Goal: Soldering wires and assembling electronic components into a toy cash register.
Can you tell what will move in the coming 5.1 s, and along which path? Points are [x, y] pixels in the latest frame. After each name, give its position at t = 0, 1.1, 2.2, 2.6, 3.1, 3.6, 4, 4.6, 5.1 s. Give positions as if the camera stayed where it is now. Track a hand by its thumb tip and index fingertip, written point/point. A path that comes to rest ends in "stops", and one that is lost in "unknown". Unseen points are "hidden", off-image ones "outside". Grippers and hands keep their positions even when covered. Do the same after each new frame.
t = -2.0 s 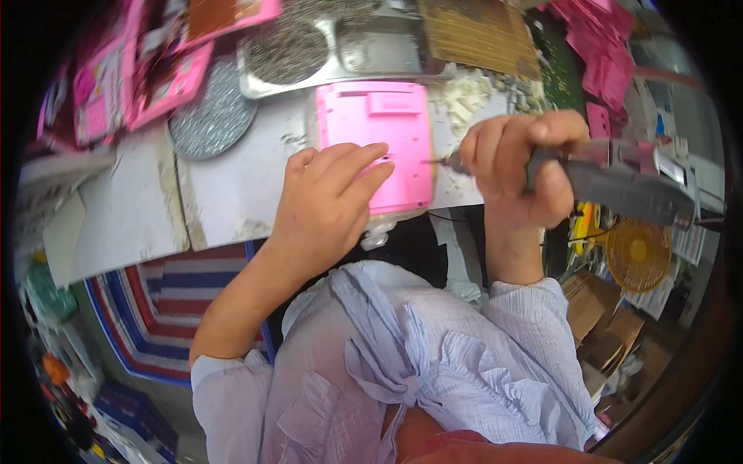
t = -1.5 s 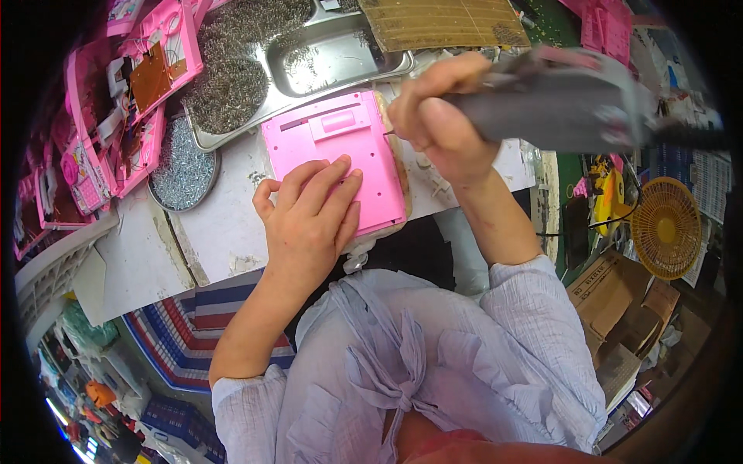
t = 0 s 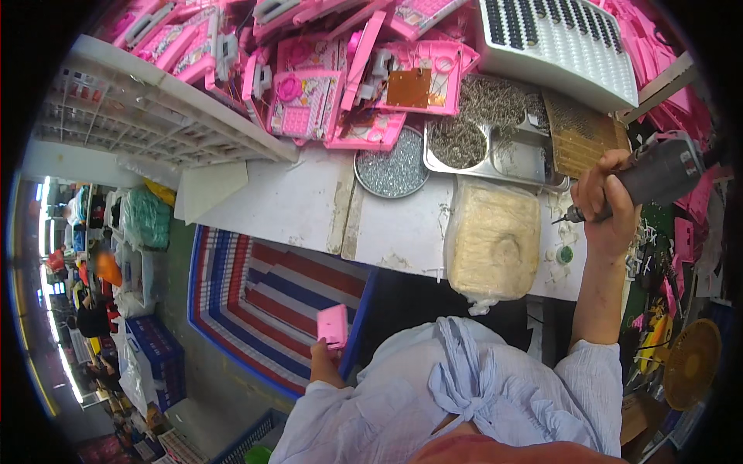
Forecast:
gray electric screwdriver: [648, 180] [601, 55] stops
closed pink toy register panel: [332, 326] [299, 301] stops
open pink toy housing with circuit board: hidden outside [492, 244] [492, 239] [490, 238] [493, 238] stops
left hand: [320, 331]/[321, 339] [225, 14]/[199, 1] [462, 293]/[477, 277] [462, 291]/[476, 276] [488, 299]/[501, 286] stops
right hand: [611, 184]/[602, 160] [594, 202]/[623, 171] [528, 250]/[530, 228] [518, 239]/[525, 226] [517, 271]/[519, 265] [514, 225]/[521, 227] [513, 233]/[516, 228] [509, 261]/[513, 235] [514, 254]/[511, 233]

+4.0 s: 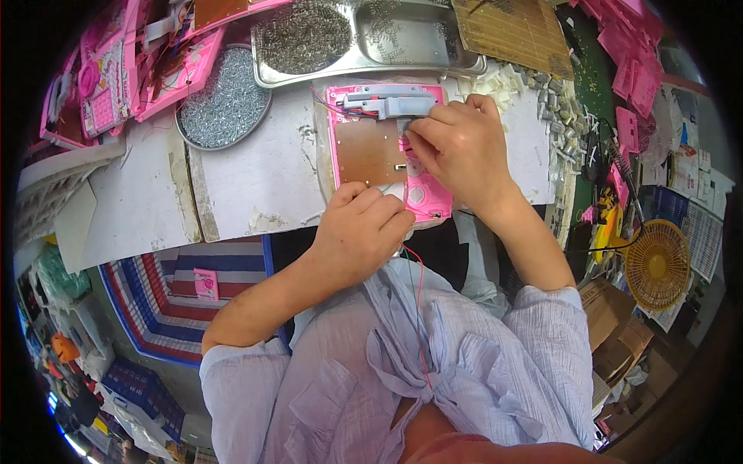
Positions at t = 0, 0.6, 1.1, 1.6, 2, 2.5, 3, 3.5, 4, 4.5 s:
left hand: [398, 234]/[410, 217] [401, 236]/[411, 218] [399, 236]/[411, 217] [400, 236]/[411, 217] [384, 242]/[397, 223] [350, 267]/[348, 261] [346, 238]/[347, 226] [344, 241]/[347, 229] [353, 241]/[355, 230] [348, 233]/[349, 220]
right hand: [414, 138]/[417, 132] [418, 178]/[415, 142] [423, 169]/[412, 140] [416, 169]/[411, 152] [421, 217]/[406, 197] [366, 238]/[361, 219] [414, 220]/[415, 200] unknown

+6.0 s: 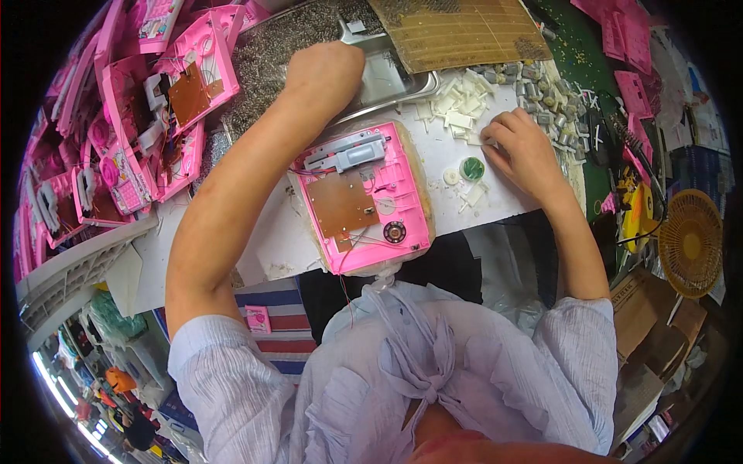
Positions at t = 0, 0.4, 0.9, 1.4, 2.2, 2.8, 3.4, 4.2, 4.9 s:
white plastic latch: hidden [518, 140] [411, 240] [468, 234] [478, 212] [394, 201] stops
small gray motor: hidden hidden hidden hidden hidden hidden hidden [508, 118] [488, 187]
left hand: [344, 74]/[342, 67] [337, 158]/[338, 143] [368, 245]/[388, 235] [402, 197]/[392, 187] [402, 212]/[400, 202] [362, 210]/[355, 209] [367, 213]/[360, 212] [392, 198]/[385, 178] [422, 111]/[426, 96]
right hand: [490, 149]/[490, 138] [519, 155]/[517, 131] [433, 250]/[414, 229] [474, 246]/[467, 220] [482, 226]/[479, 202] [417, 211]/[410, 197] [416, 207]/[409, 189] [504, 128]/[510, 115] [485, 209]/[472, 167]

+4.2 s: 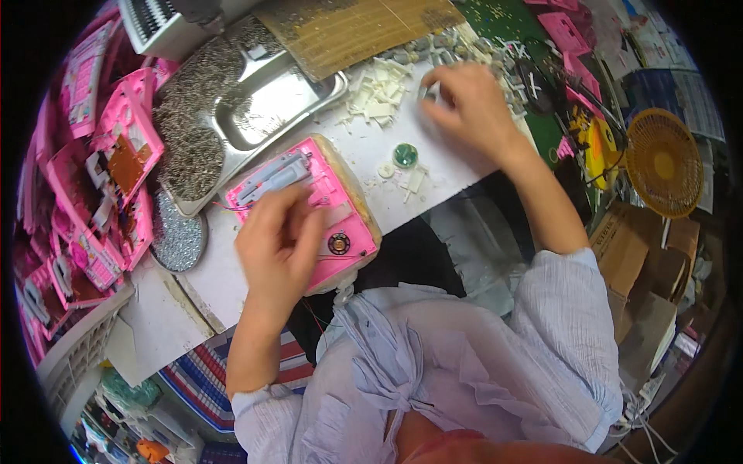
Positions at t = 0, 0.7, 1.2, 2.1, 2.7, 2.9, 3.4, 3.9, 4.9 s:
small gray motor: [427, 93] [420, 170] [410, 160] [437, 140] [408, 150] [410, 148] [347, 213] [339, 224] [333, 254]
left hand: [326, 211]/[312, 193] [332, 116]/[332, 99] [289, 23]/[286, 16] [286, 20]/[277, 21] [326, 186]/[335, 180] [315, 200]/[325, 193] [331, 249]/[325, 230] [332, 251]/[312, 226] [320, 263]/[312, 256]
right hand: [426, 104]/[428, 89] [422, 193]/[399, 154] [416, 183]/[395, 144] [437, 164]/[423, 123] [419, 155]/[399, 137] [420, 154]/[400, 132] [357, 234]/[328, 196] [349, 252]/[323, 213] [354, 256]/[330, 254]

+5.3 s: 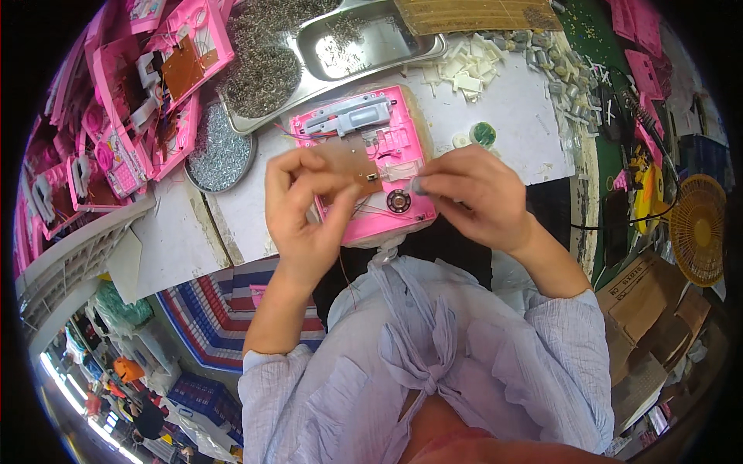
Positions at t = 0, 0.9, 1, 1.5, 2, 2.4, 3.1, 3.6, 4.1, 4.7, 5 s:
small gray motor: [417, 186] [399, 139] stops
black soldering iron: [666, 158] [666, 158] [666, 158] [666, 158] [666, 158] [666, 158] [666, 158] [666, 158] [666, 158] [661, 158] [671, 198]
left hand: [362, 192]/[352, 182] [330, 176]/[323, 169] [332, 179]/[325, 173] [328, 182]/[321, 174] [323, 179]/[316, 173] [337, 172]/[323, 155] [300, 158]/[280, 140] [365, 141]/[368, 134] [370, 151]/[368, 145] [388, 147]/[382, 139] [387, 141]/[380, 134]
right hand: [435, 194]/[426, 178] [417, 145]/[404, 128] [418, 143]/[406, 127] [348, 155]/[334, 147] [351, 155]/[345, 149] [384, 143]/[379, 132] [392, 142]/[392, 132] [390, 141]/[395, 132] [608, 150]/[609, 144] [661, 151]/[656, 147] [671, 229]/[667, 204]

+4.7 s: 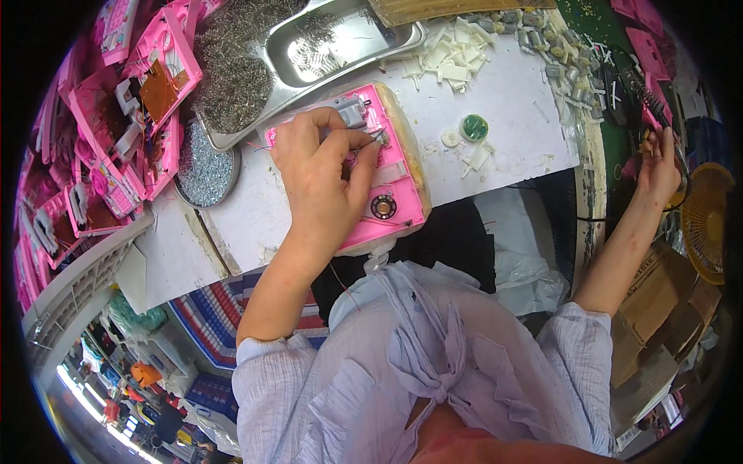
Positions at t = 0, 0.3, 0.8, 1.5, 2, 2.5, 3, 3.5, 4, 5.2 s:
black soldering iron: [671, 145] [682, 188] [465, 161] [459, 170] [470, 167] [476, 181] [470, 183] [466, 184] [470, 172] [356, 144]
left hand: [371, 150]/[363, 142] [370, 143]/[360, 137] [370, 143]/[361, 136] [369, 144]/[361, 136] [370, 146]/[363, 136] [374, 159]/[370, 149] [372, 162]/[370, 150] [372, 163]/[367, 150] [373, 160]/[367, 151] [323, 145]/[315, 142]
right hand: [671, 137]/[666, 133] [683, 222]/[679, 195] [457, 188]/[470, 162] [452, 195]/[466, 172] [463, 188]/[479, 166] [459, 203]/[475, 178] [456, 206]/[471, 183] [452, 203]/[466, 180] [469, 195]/[482, 170] [388, 153]/[384, 98]

